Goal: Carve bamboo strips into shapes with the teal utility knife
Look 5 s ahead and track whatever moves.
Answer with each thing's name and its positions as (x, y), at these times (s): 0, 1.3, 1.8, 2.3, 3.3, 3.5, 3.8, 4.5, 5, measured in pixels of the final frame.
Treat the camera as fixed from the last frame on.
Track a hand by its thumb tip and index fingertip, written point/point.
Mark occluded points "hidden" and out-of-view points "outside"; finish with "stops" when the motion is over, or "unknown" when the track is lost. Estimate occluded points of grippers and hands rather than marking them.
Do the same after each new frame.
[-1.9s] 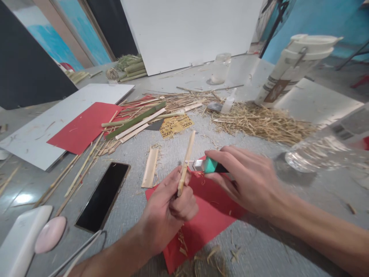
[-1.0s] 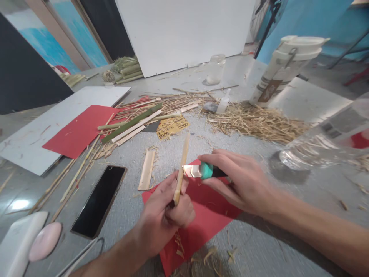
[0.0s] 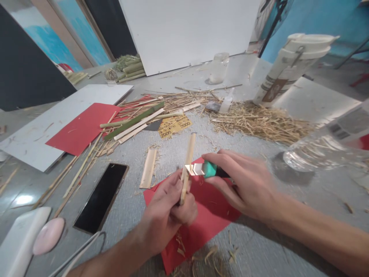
teal utility knife: (210, 169) (214, 153) (214, 151) (238, 124) (235, 156) stops
arrow-shaped bamboo strip: (187, 169) (186, 165) (187, 166) (197, 177) (183, 181) (183, 180) (183, 181) (176, 172) (173, 175)
left hand: (182, 179)/(187, 196) (183, 176)/(182, 193) (182, 173)/(181, 192) (191, 192)/(190, 206) (187, 188)/(180, 177) (187, 189)/(179, 177) (187, 189)/(179, 178) (177, 177)/(169, 168) (174, 173)/(170, 169)
right hand: (207, 177)/(205, 165) (211, 160)/(209, 150) (210, 158)/(209, 148) (235, 125)/(233, 127) (208, 178)/(209, 166) (208, 183)/(209, 172) (207, 184)/(209, 173) (213, 169)/(207, 166) (214, 160)/(209, 162)

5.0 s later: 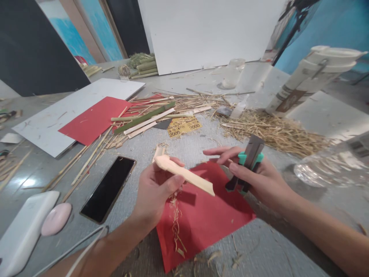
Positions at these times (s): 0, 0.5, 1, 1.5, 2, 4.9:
arrow-shaped bamboo strip: (184, 175) (186, 179) (185, 184) (177, 180) (194, 183) (213, 187)
left hand: (186, 173)/(181, 168) (187, 176)/(182, 172) (187, 175)/(179, 176) (177, 159)/(181, 179) (199, 185)/(196, 159) (164, 71)/(161, 70)
right hand: (226, 164)/(220, 166) (227, 165)/(219, 167) (228, 164)/(218, 163) (233, 158)/(218, 143) (218, 175)/(212, 163) (225, 164)/(221, 155)

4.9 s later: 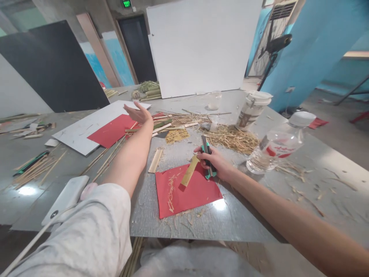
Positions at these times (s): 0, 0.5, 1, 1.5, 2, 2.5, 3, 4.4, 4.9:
teal utility knife: (208, 158) (207, 157) (208, 154) (209, 150) (212, 149) (208, 152) (211, 150) (209, 152) (206, 152)
arrow-shaped bamboo strip: (190, 171) (189, 171) (188, 166) (187, 166) (190, 163) (187, 161) (188, 164) (190, 167) (183, 165)
left hand: (163, 102)/(162, 100) (190, 142)/(192, 136) (183, 163)/(185, 163) (187, 171)/(189, 163) (191, 167)/(191, 168) (184, 165)/(184, 171) (191, 170)/(191, 167) (190, 177)/(192, 157) (184, 167)/(186, 176)
right hand: (196, 156)/(196, 152) (195, 155)/(196, 152) (195, 152)/(197, 150) (195, 150)/(198, 149) (198, 148)/(202, 146) (198, 147)/(197, 149) (197, 151)/(199, 150) (200, 157)/(201, 154) (195, 151)/(196, 151)

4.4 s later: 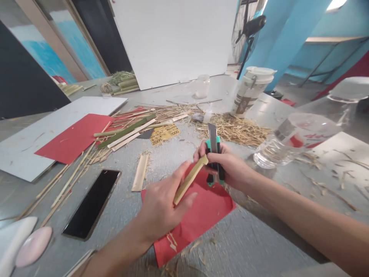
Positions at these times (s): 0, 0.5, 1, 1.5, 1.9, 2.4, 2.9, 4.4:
teal utility knife: (214, 154) (209, 153) (190, 170) (188, 172) (188, 168) (189, 166) (196, 156) (194, 158)
arrow-shaped bamboo strip: (190, 179) (180, 176) (173, 167) (174, 166) (174, 164) (172, 164) (175, 168) (173, 167)
left hand: (192, 192)/(190, 163) (181, 180)/(186, 191) (177, 173)/(178, 192) (176, 174)/(175, 194) (178, 171)/(178, 190) (177, 172)/(177, 190) (180, 174)/(176, 200) (178, 172)/(174, 193)
right hand: (202, 162)/(204, 158) (194, 154)/(194, 153) (187, 175)/(187, 176) (185, 177)/(187, 175) (185, 174)/(190, 172) (187, 170)/(194, 173) (191, 162)/(198, 164) (190, 164)/(200, 167)

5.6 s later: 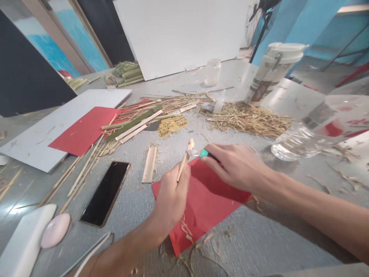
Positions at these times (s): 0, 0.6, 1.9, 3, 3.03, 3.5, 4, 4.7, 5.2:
teal utility knife: (204, 154) (201, 160) (199, 166) (204, 161) (204, 161) (212, 157) (210, 162) (200, 164) (198, 167)
arrow-shaped bamboo strip: (184, 160) (186, 161) (186, 161) (186, 166) (186, 166) (190, 166) (190, 168) (183, 163) (184, 166)
creased red paper sheet: (199, 199) (199, 199) (196, 204) (192, 200) (192, 200) (197, 198) (197, 198) (186, 195) (184, 199)
left hand: (189, 165)/(187, 184) (191, 165)/(187, 184) (189, 166)/(187, 182) (190, 168)/(176, 192) (191, 168)/(175, 192) (185, 160)/(188, 198) (187, 161)/(192, 205) (184, 167)/(175, 189) (185, 170)/(179, 191)
right hand: (201, 160)/(211, 164) (201, 161)/(210, 165) (199, 163)/(210, 169) (196, 165)/(203, 160) (196, 165)/(201, 158) (200, 162)/(199, 155) (200, 166)/(197, 161) (198, 167)/(205, 172) (198, 164)/(209, 172)

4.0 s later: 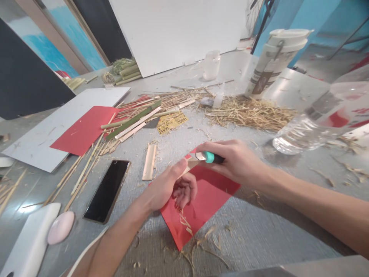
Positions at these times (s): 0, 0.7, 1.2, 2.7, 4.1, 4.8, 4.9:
teal utility knife: (209, 157) (199, 159) (198, 163) (200, 160) (201, 159) (203, 152) (201, 157)
arrow-shaped bamboo strip: (189, 164) (183, 159) (184, 163) stops
creased red paper sheet: (195, 195) (186, 191) (184, 195) (185, 194) stops
left hand: (186, 157)/(192, 200) (183, 163)/(175, 185) (185, 166)/(179, 187) (188, 165)/(180, 189) stops
right hand: (199, 162)/(197, 156) (197, 162)/(205, 167) (197, 160)/(209, 167) (198, 163)/(210, 170) (198, 161)/(210, 169) (201, 154)/(211, 162) (200, 158)/(210, 165)

